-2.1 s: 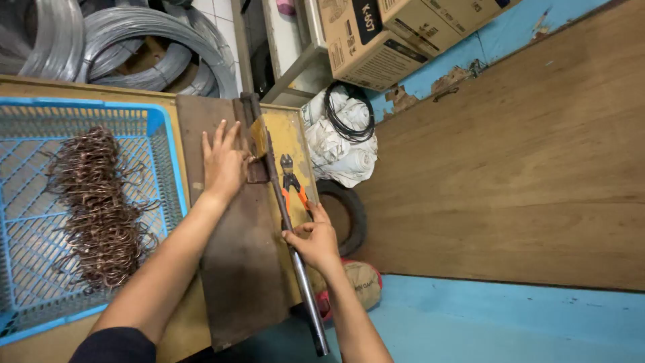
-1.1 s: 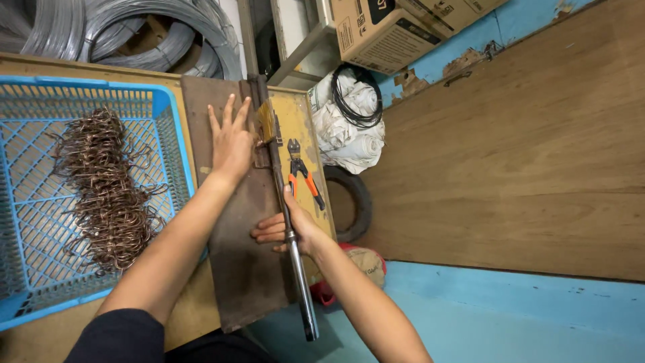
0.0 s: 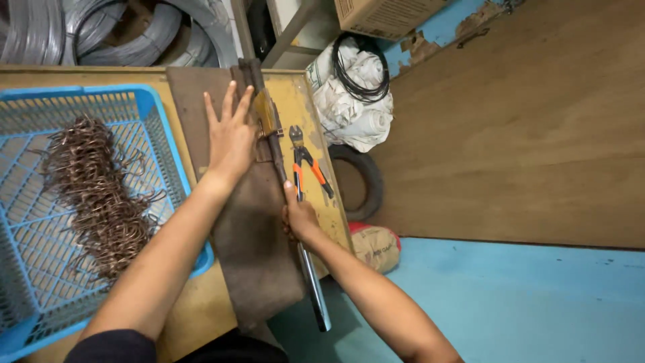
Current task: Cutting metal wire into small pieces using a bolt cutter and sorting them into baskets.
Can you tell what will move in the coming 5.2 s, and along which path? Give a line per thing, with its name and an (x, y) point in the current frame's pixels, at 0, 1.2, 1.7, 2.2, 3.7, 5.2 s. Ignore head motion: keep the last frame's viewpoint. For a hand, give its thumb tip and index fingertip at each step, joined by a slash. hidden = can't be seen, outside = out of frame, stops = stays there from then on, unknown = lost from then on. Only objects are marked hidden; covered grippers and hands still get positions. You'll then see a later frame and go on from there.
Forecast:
small copper wire piece: (263, 136) (261, 137) (261, 137) (261, 139) (172, 209) hidden
left hand: (256, 132)/(256, 130) (252, 127)/(253, 128) (249, 133)/(248, 127) (259, 133)/(255, 131) (158, 214)/(155, 208) outside
right hand: (283, 182)/(279, 222) (283, 184)/(279, 217) (285, 187)/(282, 225) (286, 223)/(300, 224) (205, 220)/(202, 188) outside

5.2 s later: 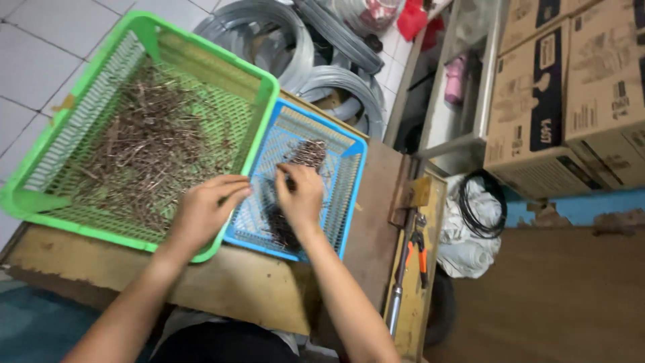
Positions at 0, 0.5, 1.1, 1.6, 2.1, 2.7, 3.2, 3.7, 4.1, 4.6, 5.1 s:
long metal press lever: (399, 279) (399, 279) (399, 279) (399, 279) (399, 279) (404, 282) (422, 293) (414, 287) (413, 284) (418, 283) (420, 277)
small copper wire piece: hidden hidden (214, 169) (302, 190) (377, 208) (402, 198) (402, 206) (406, 203) (409, 204) (409, 205) (417, 204)
left hand: (249, 192)/(255, 188) (168, 179)/(172, 167) (163, 169)/(163, 162) (289, 190)/(295, 186) (361, 206)/(363, 203) (391, 195)/(391, 194) (397, 203)/(396, 199) (406, 200)/(408, 199) (406, 201)/(411, 199) (406, 202)/(412, 200) (415, 197)/(420, 202)
right hand: (278, 172)/(276, 167) (182, 171)/(200, 165) (220, 172)/(226, 174) (311, 191)/(310, 192) (394, 224)/(398, 222) (396, 279)/(400, 285) (412, 282)/(419, 287) (404, 281)/(411, 285) (402, 272)/(396, 272) (425, 256)/(387, 279) (420, 253)/(400, 285)

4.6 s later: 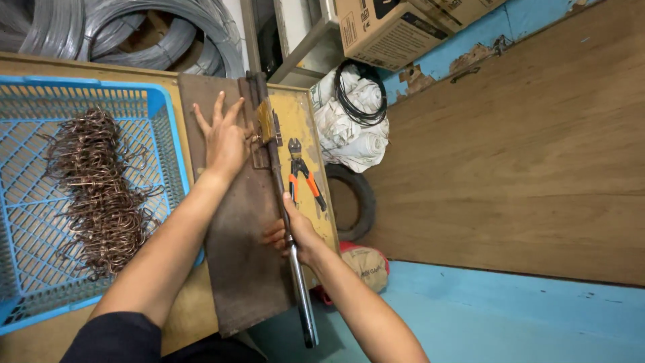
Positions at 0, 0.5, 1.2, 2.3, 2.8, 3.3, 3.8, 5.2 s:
small copper wire piece: (257, 140) (256, 139) (257, 135) (255, 138) (261, 145) (246, 176) (158, 200) (98, 193)
left hand: (252, 139)/(258, 133) (250, 132)/(259, 134) (261, 135)/(261, 135) (257, 129)/(249, 118) (257, 149)/(258, 143) (235, 177)/(235, 173) (151, 200)/(149, 196) (84, 194)/(73, 189)
right hand: (288, 194)/(264, 234) (282, 193)/(277, 236) (280, 192)/(274, 231) (280, 205)/(283, 220) (287, 216)/(298, 215) (290, 216)/(300, 212) (278, 221)/(288, 221) (115, 190)/(110, 188)

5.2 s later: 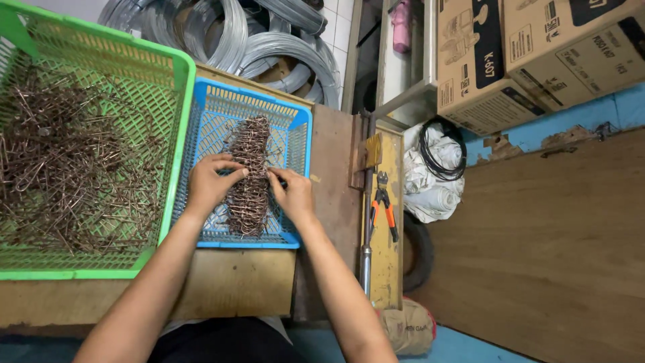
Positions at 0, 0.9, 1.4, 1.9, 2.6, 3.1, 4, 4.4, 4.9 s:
long metal press lever: (367, 232) (367, 232) (367, 232) (367, 232) (367, 232) (367, 232) (380, 253) stops
small copper wire piece: hidden hidden hidden (83, 176) (242, 158) (340, 181) (355, 163) (353, 162) (360, 167)
left hand: (247, 172)/(242, 167) (73, 202)/(76, 195) (59, 194)/(61, 185) (66, 170)/(70, 167) (207, 165)/(212, 151) (324, 180)/(328, 177) (344, 162)/(343, 159) (342, 161)/(338, 157) (357, 164)/(352, 162)
right hand: (269, 174)/(267, 172) (106, 202)/(112, 190) (86, 184)/(101, 183) (91, 185)/(91, 180) (259, 151)/(261, 152) (354, 179)/(350, 184) (375, 241)/(381, 245) stops

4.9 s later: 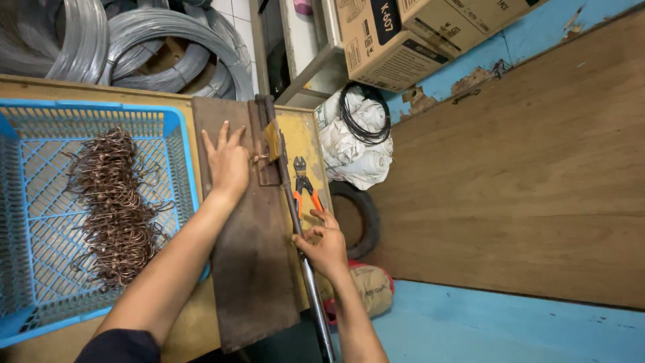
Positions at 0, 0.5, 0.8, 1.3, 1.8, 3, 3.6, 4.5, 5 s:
long metal press lever: (301, 249) (293, 246) (295, 242) (293, 238) (293, 238) (291, 234) (294, 234) (316, 239) (290, 238)
small copper wire piece: (260, 157) (264, 156) (265, 157) (266, 157) (272, 154) (269, 152) (270, 160) (275, 167) (218, 207)
left hand: (255, 155)/(250, 154) (264, 146)/(266, 157) (264, 154)/(263, 156) (267, 155)/(264, 155) (273, 153)/(269, 148) (270, 146)/(269, 146) (271, 150)/(266, 151) (267, 169)/(265, 165) (208, 210)/(207, 205)
right hand: (293, 239)/(303, 239) (284, 237)/(293, 238) (303, 202)/(271, 226) (291, 199)/(284, 241) (286, 203)/(277, 235) (284, 204)/(281, 225) (276, 218)/(283, 224) (304, 214)/(312, 215) (283, 225)/(292, 225)

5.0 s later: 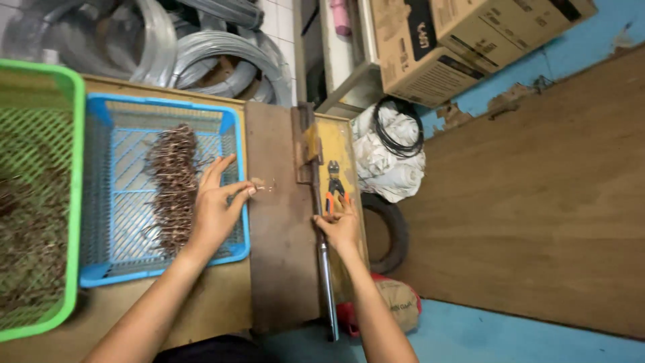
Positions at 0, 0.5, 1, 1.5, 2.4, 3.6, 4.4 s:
small copper wire piece: (262, 188) (189, 233) (179, 246) hidden hidden hidden hidden
small copper wire piece: hidden hidden hidden hidden hidden (14, 227) outside
left hand: (253, 190)/(253, 185) (173, 237)/(172, 231) (171, 243)/(167, 236) (114, 259)/(115, 252) outside outside outside
right hand: (314, 217)/(322, 218) (215, 239)/(211, 226) (185, 248)/(190, 240) (160, 234)/(163, 233) outside (22, 225)/(44, 213) outside

